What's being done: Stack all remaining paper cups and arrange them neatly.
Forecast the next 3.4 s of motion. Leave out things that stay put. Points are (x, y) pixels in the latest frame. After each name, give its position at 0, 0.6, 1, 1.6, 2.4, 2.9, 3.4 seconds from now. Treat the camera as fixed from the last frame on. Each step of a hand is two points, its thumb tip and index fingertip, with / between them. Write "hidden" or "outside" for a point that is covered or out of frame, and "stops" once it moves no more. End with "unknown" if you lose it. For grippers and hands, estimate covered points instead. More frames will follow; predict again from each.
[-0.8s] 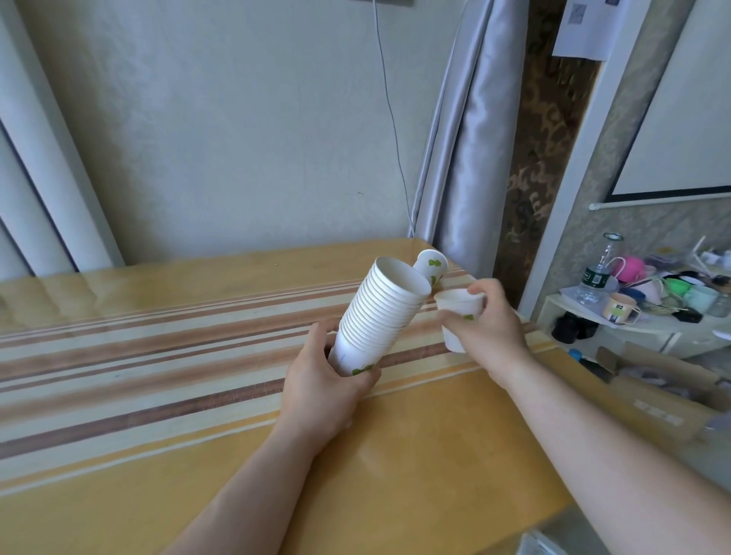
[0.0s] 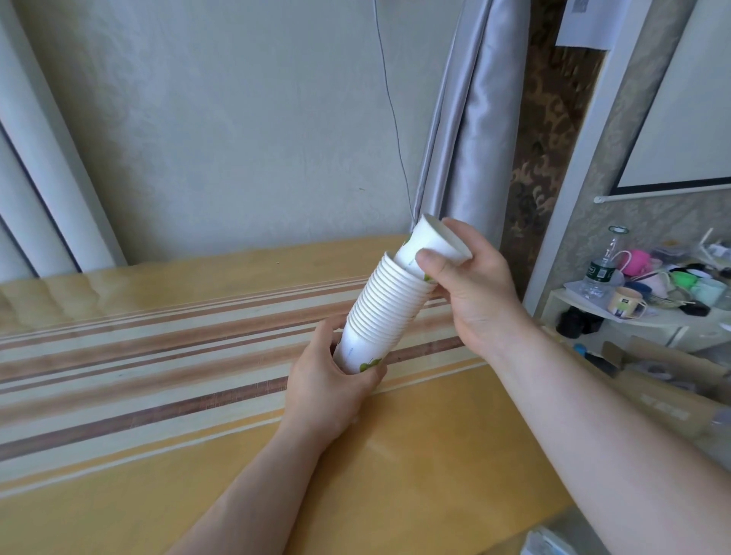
stack of white paper cups: (382, 315) (379, 310) (380, 308) (382, 311) (380, 314) (380, 311) (277, 272)
white paper cup with green leaves: (432, 262) (431, 261) (424, 267) (454, 312) (433, 245) hidden hidden
left hand: (385, 364)/(360, 332) (379, 364)/(353, 327) (379, 363)/(353, 323) (382, 368)/(357, 336) (380, 369)/(353, 336) (382, 367)/(355, 341) (293, 347)/(272, 307)
right hand: (418, 257)/(433, 227) (441, 281)/(426, 243) (429, 286)/(414, 263) (450, 336)/(462, 298) (412, 269)/(439, 234) (366, 336)/(388, 280) (250, 335)/(281, 288)

